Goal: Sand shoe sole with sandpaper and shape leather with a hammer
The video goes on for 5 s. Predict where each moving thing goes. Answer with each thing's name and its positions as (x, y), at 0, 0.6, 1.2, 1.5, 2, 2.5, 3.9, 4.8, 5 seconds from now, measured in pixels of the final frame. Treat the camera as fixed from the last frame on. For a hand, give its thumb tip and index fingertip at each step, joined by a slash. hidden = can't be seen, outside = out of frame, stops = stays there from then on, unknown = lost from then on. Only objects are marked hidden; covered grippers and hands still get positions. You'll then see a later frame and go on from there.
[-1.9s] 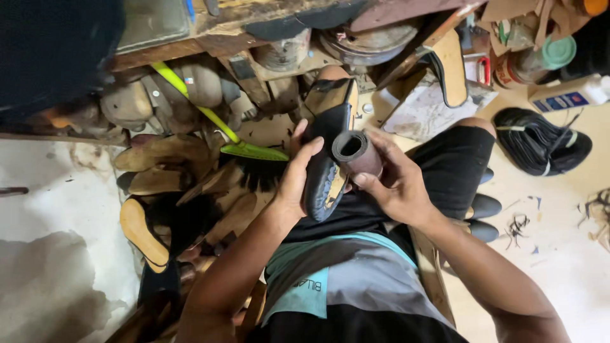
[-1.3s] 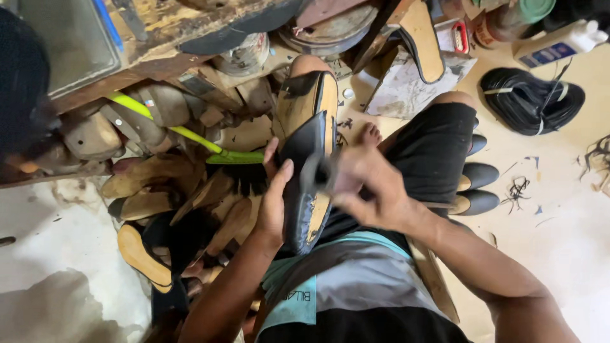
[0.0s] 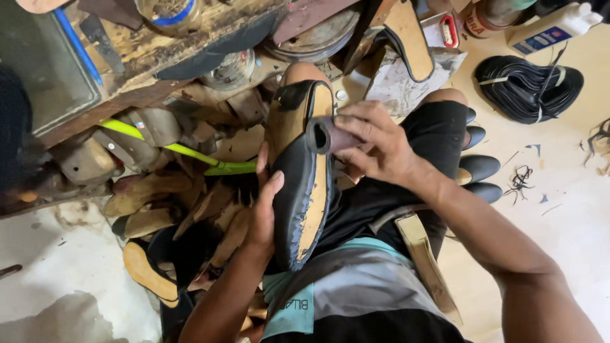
black leather shoe on wooden last: (301, 173) (304, 173) (309, 175) (309, 176) (309, 174) (309, 161) (292, 206) (283, 193) (280, 190)
maroon sandpaper roll: (335, 135) (350, 115) (345, 132) (345, 142) (343, 174) (341, 241) (335, 199) (323, 177) (326, 188)
left hand: (279, 172)/(263, 142) (283, 171)/(266, 141) (285, 173)/(267, 143) (289, 171)/(270, 140) (291, 165)/(272, 138) (293, 156)/(276, 131) (259, 196)/(272, 152) (302, 196)/(281, 153) (307, 200)/(281, 154)
right hand: (336, 161)/(333, 137) (351, 142)/(346, 109) (344, 148)/(348, 111) (339, 164)/(344, 123) (338, 197)/(347, 154) (355, 238)/(345, 220) (329, 226)/(341, 181) (325, 197)/(329, 155) (337, 208)/(324, 190)

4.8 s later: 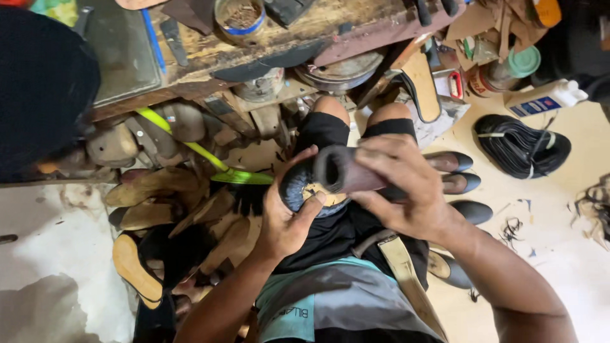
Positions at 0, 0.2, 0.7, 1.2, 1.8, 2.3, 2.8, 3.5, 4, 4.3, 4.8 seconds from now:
black leather shoe on wooden last: (307, 187) (306, 182) (310, 190) (314, 193) (321, 191) (337, 181) (327, 188) (326, 193) (333, 189) (339, 192) (345, 190)
maroon sandpaper roll: (351, 171) (352, 180) (355, 185) (360, 188) (371, 185) (382, 196) (378, 186) (374, 196) (386, 187) (393, 190) (408, 190)
left hand: (323, 192)/(311, 150) (327, 195)/(313, 150) (328, 205)/(324, 161) (330, 207)/(329, 163) (336, 206)/(332, 164) (340, 203)/(335, 157) (342, 207)/(338, 159) (346, 208)/(340, 161) (353, 207)/(353, 160) (354, 206)/(359, 160) (353, 204)/(356, 165)
right hand: (349, 189)/(359, 151) (359, 200)/(350, 182) (361, 199)/(353, 183) (371, 204)/(356, 191) (374, 204)/(367, 181) (389, 211)/(375, 189) (388, 209)/(378, 176) (382, 212)/(366, 195) (400, 206)/(391, 176) (411, 207)/(390, 190) (419, 205)/(409, 185)

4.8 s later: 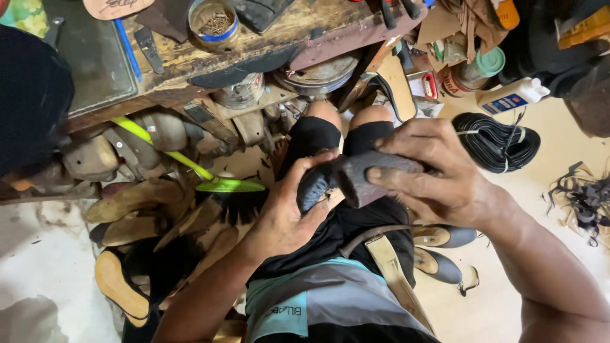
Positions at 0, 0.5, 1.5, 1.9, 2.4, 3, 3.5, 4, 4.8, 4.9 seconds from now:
black leather shoe on wooden last: (319, 184) (319, 180) (329, 178) (334, 179) (332, 184) (332, 182) (328, 180) (327, 178) (326, 182) (324, 183)
maroon sandpaper roll: (375, 178) (380, 185) (376, 201) (378, 202) (379, 193) (396, 194) (393, 183) (391, 184) (407, 167) (395, 173)
left hand: (327, 198)/(328, 160) (323, 194)/(327, 151) (335, 195)/(336, 148) (338, 195)/(343, 150) (340, 199)/(348, 154) (331, 195)/(337, 151) (331, 194)/(336, 151) (331, 194)/(334, 155) (316, 194)/(324, 158) (317, 195)/(324, 159)
right hand: (386, 192)/(375, 173) (390, 198)/(378, 183) (376, 204)/(362, 200) (382, 206)/(369, 205) (385, 213)/(371, 201) (403, 217)/(385, 201) (392, 196)/(390, 183) (395, 202)/(385, 183) (404, 191)/(418, 151) (390, 197)/(404, 155)

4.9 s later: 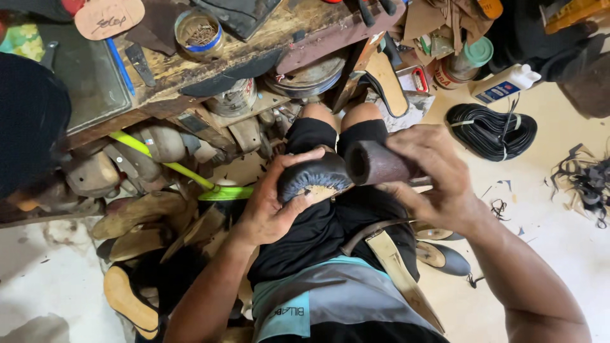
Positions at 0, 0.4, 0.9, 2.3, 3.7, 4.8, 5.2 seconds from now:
black leather shoe on wooden last: (315, 179) (306, 178) (291, 178) (310, 177) (334, 173) (323, 172) (324, 169)
maroon sandpaper roll: (383, 164) (367, 179) (340, 169) (367, 175) (382, 183) (379, 169) (383, 177)
left hand: (310, 191)/(315, 156) (306, 193)/(305, 154) (301, 188)/(278, 159) (327, 186)/(314, 144) (339, 180)/(343, 139) (339, 182)/(335, 139) (335, 179)/(331, 139)
right hand: (381, 188)/(391, 145) (363, 198)/(359, 168) (341, 192)/(343, 156) (366, 190)/(375, 157) (384, 187)/(365, 186) (383, 175)/(377, 151) (386, 186)/(378, 170)

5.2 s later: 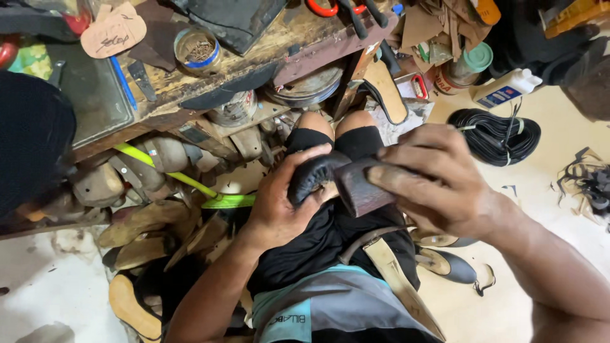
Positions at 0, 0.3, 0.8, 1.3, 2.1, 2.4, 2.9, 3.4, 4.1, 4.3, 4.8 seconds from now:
black leather shoe on wooden last: (316, 177) (312, 181) (311, 175) (307, 169) (289, 157) (286, 205) (284, 202) (268, 212) (264, 191) (282, 185) (272, 212)
maroon sandpaper roll: (374, 185) (362, 175) (364, 172) (358, 171) (373, 163) (351, 164) (332, 221) (296, 15) outside stops
wooden-handled cobbler's hammer: (389, 271) (389, 271) (389, 271) (389, 271) (389, 271) (389, 271) (389, 271) (389, 271) (389, 271) (389, 271) (399, 261)
left hand: (328, 186)/(323, 148) (325, 190)/(324, 151) (322, 186)/(320, 149) (317, 181)/(312, 144) (272, 153)/(257, 115) (285, 156)/(280, 126) (255, 145)/(284, 138) (246, 156)/(273, 137) (224, 177)/(254, 153) (235, 167)/(266, 154) (259, 171)/(253, 149)
right hand: (377, 194)/(368, 178) (367, 192)/(360, 166) (374, 188)/(361, 154) (363, 189)/(354, 161) (370, 183)/(369, 155) (348, 182)/(358, 138) (338, 229)/(327, 205) (292, 27)/outside (285, 160)/(284, 133) (301, 265)/(303, 186) (388, 268)/(399, 246)

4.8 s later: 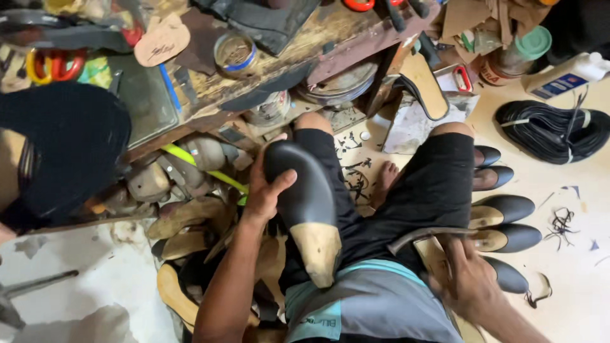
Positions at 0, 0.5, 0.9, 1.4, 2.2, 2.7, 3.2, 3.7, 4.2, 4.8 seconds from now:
black leather shoe on wooden last: (303, 210) (321, 211) (321, 219) (320, 218) (335, 229) (334, 232) (335, 231) (331, 226) (335, 233) (365, 202)
wooden-handled cobbler's hammer: (437, 264) (429, 192) (406, 180) (427, 124) (409, 109) (414, 127) (423, 150) (421, 170) (441, 146) (527, 127)
left hand: (291, 169)/(285, 147) (320, 187)/(310, 156) (318, 196)/(309, 168) (327, 198)/(317, 166) (348, 210)/(338, 178) (345, 210)/(336, 183) (341, 207)/(317, 164) (337, 203)/(318, 171) (343, 207)/(327, 176) (391, 172)/(375, 134)
right hand: (424, 271)/(436, 248) (419, 199)/(419, 171) (398, 191)/(394, 148) (417, 158)/(399, 119) (419, 144)/(371, 92) (424, 153)/(382, 98) (425, 164)/(405, 129) (412, 185)/(398, 140) (429, 179)/(406, 142) (495, 154)/(491, 93)

